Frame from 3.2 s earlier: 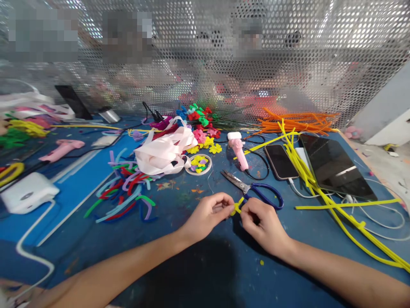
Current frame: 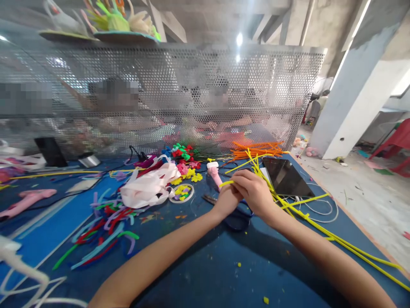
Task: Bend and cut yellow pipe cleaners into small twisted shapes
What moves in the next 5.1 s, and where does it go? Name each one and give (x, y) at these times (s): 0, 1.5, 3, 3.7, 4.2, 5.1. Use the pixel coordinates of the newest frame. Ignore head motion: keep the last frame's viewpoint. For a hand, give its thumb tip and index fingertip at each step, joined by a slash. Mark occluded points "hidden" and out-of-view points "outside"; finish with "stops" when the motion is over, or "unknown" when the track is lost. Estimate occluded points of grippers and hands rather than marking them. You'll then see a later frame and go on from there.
long yellow pipe cleaner: (229, 183) (265, 214) (264, 215) (263, 216) (266, 217) (235, 214)
left hand: (249, 182)/(249, 180) (214, 215)/(228, 205) (224, 214)/(230, 209) (225, 215)/(229, 213) (231, 227)/(238, 220) (223, 211)/(225, 211)
right hand: (234, 183)/(228, 184) (233, 214)/(237, 218) (233, 212)/(232, 215) (232, 215)/(231, 216) (232, 219)/(240, 225) (230, 216)/(232, 210)

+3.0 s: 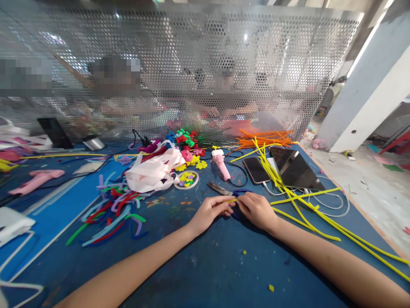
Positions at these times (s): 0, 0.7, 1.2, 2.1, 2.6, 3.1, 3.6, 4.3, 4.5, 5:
long yellow pipe cleaner: (272, 206) (271, 207) (274, 208) (242, 203) (235, 201) (227, 206) (235, 211) (244, 203) (247, 196) (263, 212)
left hand: (230, 203)/(236, 198) (231, 203)/(235, 202) (238, 216)/(244, 210) (230, 200)/(231, 200) (232, 202)/(233, 203) (229, 208)/(228, 212) (233, 208)/(227, 212) (226, 196)/(226, 201) (225, 194)/(224, 199) (227, 196)/(227, 201)
right hand: (239, 202)/(238, 204) (238, 204)/(237, 205) (239, 208)/(246, 214) (236, 205)/(238, 199) (237, 206)/(233, 206) (233, 207)/(234, 212) (233, 213)/(233, 215) (235, 204)/(239, 185) (243, 191)/(253, 173) (231, 214)/(227, 209)

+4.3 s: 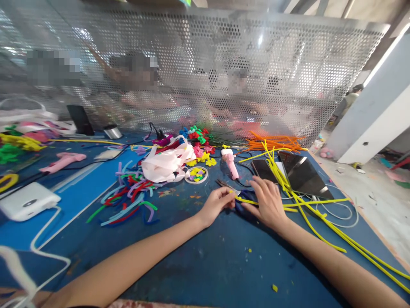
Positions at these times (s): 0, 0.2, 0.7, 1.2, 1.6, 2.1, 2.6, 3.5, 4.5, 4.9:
long yellow pipe cleaner: (252, 203) (256, 196) (271, 213) (248, 218) (245, 213) (241, 211) (242, 210) (241, 211) (245, 210) (243, 207)
left hand: (236, 194)/(235, 199) (234, 192)/(233, 197) (237, 195)/(236, 199) (243, 210)/(239, 214) (243, 205)/(238, 209) (243, 207)/(237, 210) (244, 204)/(238, 208) (244, 207)/(238, 211) (241, 197)/(239, 202) (240, 198)/(237, 201)
right hand: (244, 203)/(248, 185) (252, 192)/(262, 175) (240, 212)/(236, 206) (241, 206)/(242, 207) (241, 204)/(242, 207) (240, 210)/(242, 209) (240, 209)/(242, 207) (239, 213)/(242, 210) (240, 199)/(244, 202) (242, 200)/(243, 203)

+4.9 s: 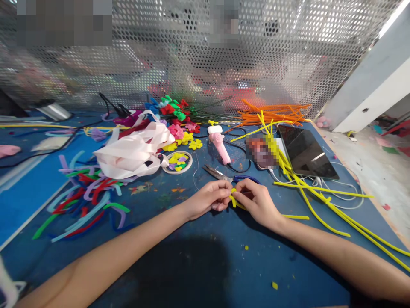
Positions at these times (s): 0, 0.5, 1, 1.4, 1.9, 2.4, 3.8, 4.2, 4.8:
long yellow pipe cleaner: (236, 202) (234, 197) (235, 197) (233, 196) (240, 200) (236, 194) (231, 194) stops
left hand: (233, 191)/(229, 194) (231, 190)/(229, 192) (233, 192)/(229, 194) (235, 195)/(229, 196) (233, 189)/(233, 194) (233, 188)/(233, 193) (234, 194)/(233, 201) (234, 196)/(226, 208) (231, 193)/(221, 203)
right hand: (235, 193)/(236, 196) (237, 191)/(235, 192) (239, 192)/(236, 194) (237, 197)/(233, 199) (238, 189)/(236, 191) (238, 189)/(235, 189) (238, 200)/(233, 201) (237, 203)/(234, 205) (236, 203)/(230, 202)

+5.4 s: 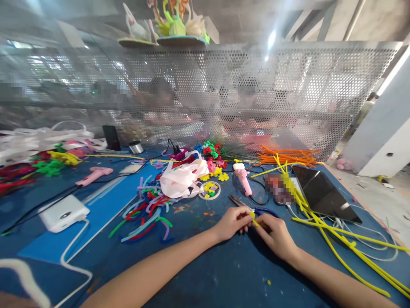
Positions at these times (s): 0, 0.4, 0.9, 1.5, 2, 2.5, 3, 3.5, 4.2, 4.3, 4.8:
long yellow pipe cleaner: (254, 221) (249, 195) (283, 215) (242, 207) (247, 216) (240, 217) (243, 219) (237, 220) (257, 197) (256, 196) (271, 206)
left hand: (254, 216)/(253, 221) (229, 186)/(227, 191) (235, 191)/(234, 191) (236, 192)/(233, 189) (243, 205)/(233, 198) (241, 203)/(229, 198) (244, 210)/(236, 206) (247, 210)/(235, 204) (248, 217)/(241, 210) (247, 215)/(243, 208) (244, 220)/(242, 220)
right hand: (255, 224)/(254, 229) (237, 224)/(233, 217) (247, 212)/(241, 198) (240, 222)/(240, 225) (246, 207)/(241, 214) (247, 208)/(250, 203) (246, 227)/(243, 224) (251, 211)/(245, 209) (277, 183)/(271, 179) (270, 193)/(257, 184) (251, 223)/(250, 218)

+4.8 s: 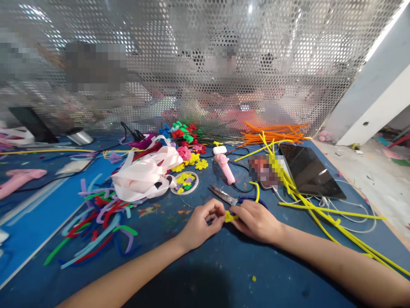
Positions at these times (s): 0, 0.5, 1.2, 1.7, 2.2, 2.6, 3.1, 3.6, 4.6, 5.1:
long yellow pipe cleaner: (256, 197) (255, 197) (254, 198) (232, 215) (236, 215) (232, 203) (231, 207) (230, 209) (239, 236) (215, 216)
left hand: (225, 217)/(223, 217) (225, 218)/(230, 219) (226, 224)/(228, 224) (230, 216)/(227, 219) (230, 214)/(226, 214) (226, 209)/(220, 209) (231, 218)/(224, 218) (228, 214)/(224, 217) (222, 232)/(224, 232) (215, 219)/(205, 234)
right hand: (233, 220)/(231, 214) (232, 221)/(235, 226) (232, 225)/(237, 230) (234, 217)/(231, 221) (234, 220)/(233, 223) (236, 213)/(235, 215) (233, 220)/(227, 221) (232, 212)/(230, 209) (226, 234)/(230, 244) (219, 216)/(224, 232)

